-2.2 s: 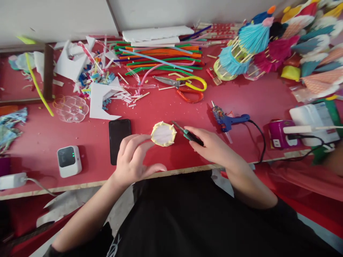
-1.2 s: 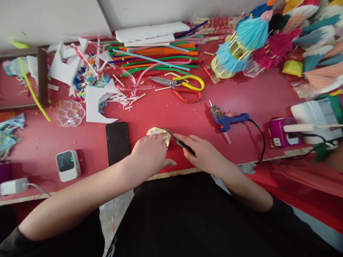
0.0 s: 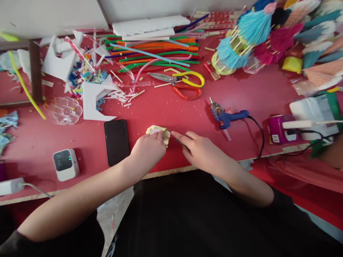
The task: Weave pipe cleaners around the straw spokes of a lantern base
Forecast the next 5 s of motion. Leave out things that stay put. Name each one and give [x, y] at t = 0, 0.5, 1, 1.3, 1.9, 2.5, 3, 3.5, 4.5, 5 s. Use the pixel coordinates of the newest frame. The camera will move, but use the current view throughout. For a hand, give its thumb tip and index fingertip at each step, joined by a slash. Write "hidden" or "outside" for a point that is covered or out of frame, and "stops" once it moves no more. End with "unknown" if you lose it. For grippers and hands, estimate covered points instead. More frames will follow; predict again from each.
black and green utility knife: [182, 143] [173, 137] [172, 137] [173, 138] [176, 150] [189, 149] [188, 143] [185, 142] [190, 140] [189, 139]
short white straw offcut: hidden hidden hidden hidden hidden [176, 129] [177, 115] stops
right hand: [186, 147]/[172, 133] [188, 150]/[173, 135] [188, 157]/[175, 139] [186, 159]/[176, 140] [190, 167]/[178, 148] [194, 153]/[184, 137] [189, 143]/[179, 129] [185, 143]/[173, 130] [190, 142]/[172, 131] [188, 140]/[170, 130]

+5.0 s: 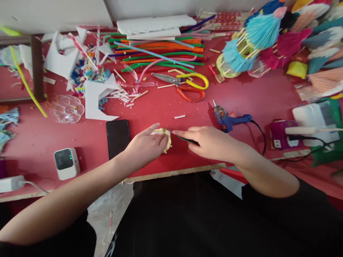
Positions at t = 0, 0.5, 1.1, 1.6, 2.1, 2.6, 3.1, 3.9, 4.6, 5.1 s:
round lantern base with straw spokes and yellow trim: [161, 140] [161, 139] [162, 139] [161, 139] [162, 138] [161, 139] [161, 139] [158, 139] [153, 135] [152, 135]
black and green utility knife: [191, 141] [190, 142] [174, 136] [177, 138] [184, 149] [181, 148] [175, 143] [189, 147] [186, 141] [184, 144]
short white straw offcut: hidden hidden hidden hidden hidden [165, 128] [165, 128] [170, 129] [191, 106] [191, 106]
left hand: [159, 143]/[166, 141] [159, 144]/[163, 143] [158, 143]/[164, 141] [159, 144]/[164, 142] [162, 144]/[165, 140] [165, 146]/[166, 138] [162, 144]/[165, 139] [159, 144]/[164, 142] [155, 156]/[156, 147] [153, 153]/[136, 127]
right hand: [190, 142]/[172, 131] [191, 143]/[172, 133] [191, 148]/[174, 135] [192, 152]/[177, 138] [188, 154]/[176, 137] [186, 152]/[174, 136] [187, 156]/[174, 140] [192, 149]/[179, 135] [186, 144]/[175, 130] [184, 146]/[174, 133]

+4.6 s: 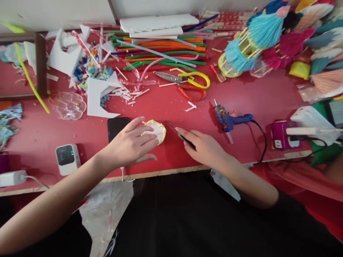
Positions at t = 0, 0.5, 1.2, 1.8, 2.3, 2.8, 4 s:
left hand: [155, 153]/[156, 144] [153, 151]/[136, 123] [152, 140]/[137, 118] [160, 154]/[154, 133] [160, 146]/[159, 142] [158, 138]/[164, 136] [158, 140]/[164, 138]

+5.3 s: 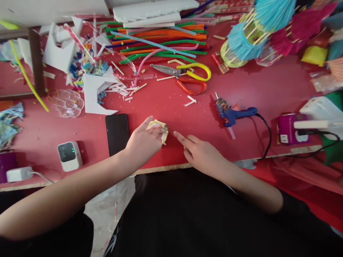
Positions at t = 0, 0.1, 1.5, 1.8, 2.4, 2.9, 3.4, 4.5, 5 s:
round lantern base with straw spokes and yellow trim: [157, 132] [157, 132] [155, 129] [155, 126] [146, 130] [132, 111] [128, 112] [126, 122] [144, 132]
black and green utility knife: [171, 133] [173, 136] [202, 124] [200, 124] [202, 127] [204, 130] stops
left hand: [155, 137]/[161, 134] [155, 137]/[162, 133] [151, 143]/[144, 112] [151, 137]/[143, 113] [149, 143]/[133, 118] [116, 117]/[137, 108] [109, 115]/[138, 107] [108, 130]/[131, 111] [129, 136]/[141, 116]
right hand: [187, 148]/[174, 133] [189, 150]/[177, 136] [202, 132]/[192, 121] [200, 131]/[191, 123] [176, 117]/[176, 122] [192, 103]/[194, 99] [185, 106]/[184, 106] [147, 117]/[148, 112] [158, 124]/[160, 124]

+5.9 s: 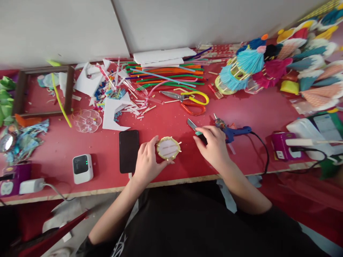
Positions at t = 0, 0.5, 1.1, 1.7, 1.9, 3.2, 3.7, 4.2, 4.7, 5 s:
black and green utility knife: [202, 136] [207, 140] stops
left hand: [173, 162]/[160, 139] [171, 161]/[161, 145] [171, 160]/[161, 143] [171, 158]/[160, 143] [170, 161]/[156, 140] [163, 152]/[157, 139] [162, 152]/[157, 140] [162, 155]/[160, 141] [159, 154]/[157, 142] [155, 156]/[157, 143]
right hand: [197, 137]/[194, 132] [177, 159]/[175, 158] [180, 159]/[175, 159] [179, 158]/[175, 159] [181, 153]/[176, 153] [184, 148]/[182, 150] [181, 148]/[182, 151] [187, 122]/[181, 120] [166, 83]/[161, 84] [166, 81]/[158, 79]

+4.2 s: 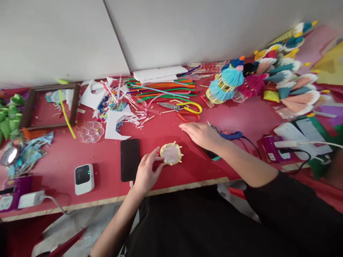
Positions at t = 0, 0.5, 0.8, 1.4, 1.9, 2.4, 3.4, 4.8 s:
orange pipe cleaner: hidden hidden hidden hidden [151, 81] [164, 11] [98, 118] [190, 146]
left hand: [163, 163]/[160, 149] [159, 161]/[158, 149] [155, 163]/[157, 151] [150, 159]/[153, 155] [160, 158]/[162, 145] [157, 147]/[158, 136] [76, 121]/[84, 126] [162, 144]/[162, 144]
right hand: [184, 130]/[178, 128] [164, 96]/[159, 97] [164, 95]/[156, 93] [153, 98]/[150, 98] [156, 84]/[149, 82] outside [164, 83]/[159, 87] [190, 147]/[189, 149]

